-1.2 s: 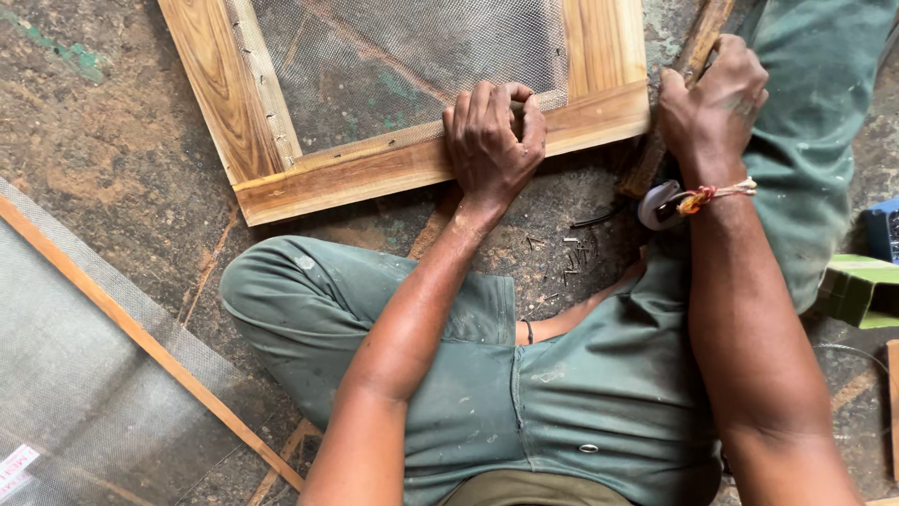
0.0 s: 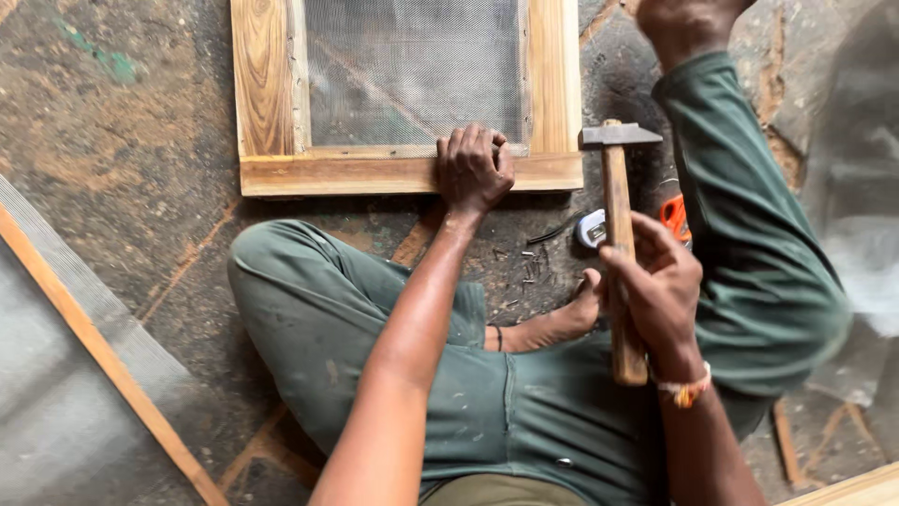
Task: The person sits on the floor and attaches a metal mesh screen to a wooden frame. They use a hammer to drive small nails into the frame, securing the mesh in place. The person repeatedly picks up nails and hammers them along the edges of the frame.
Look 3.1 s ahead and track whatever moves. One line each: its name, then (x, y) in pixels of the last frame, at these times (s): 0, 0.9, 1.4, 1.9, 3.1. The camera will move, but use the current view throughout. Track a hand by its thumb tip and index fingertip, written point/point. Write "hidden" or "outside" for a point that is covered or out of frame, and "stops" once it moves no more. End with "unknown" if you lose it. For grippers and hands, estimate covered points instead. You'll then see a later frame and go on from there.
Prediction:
wooden-handled hammer: (620, 232) (556, 170) (568, 171) (569, 170) (593, 97)
left hand: (499, 145)/(496, 142) (506, 133)/(499, 140) (508, 135)/(502, 139) (503, 137)/(502, 136) (485, 128)/(483, 101)
right hand: (606, 247)/(617, 213) (560, 211)/(567, 163) (575, 209)/(573, 160) (579, 203)/(576, 159) (603, 152)/(596, 142)

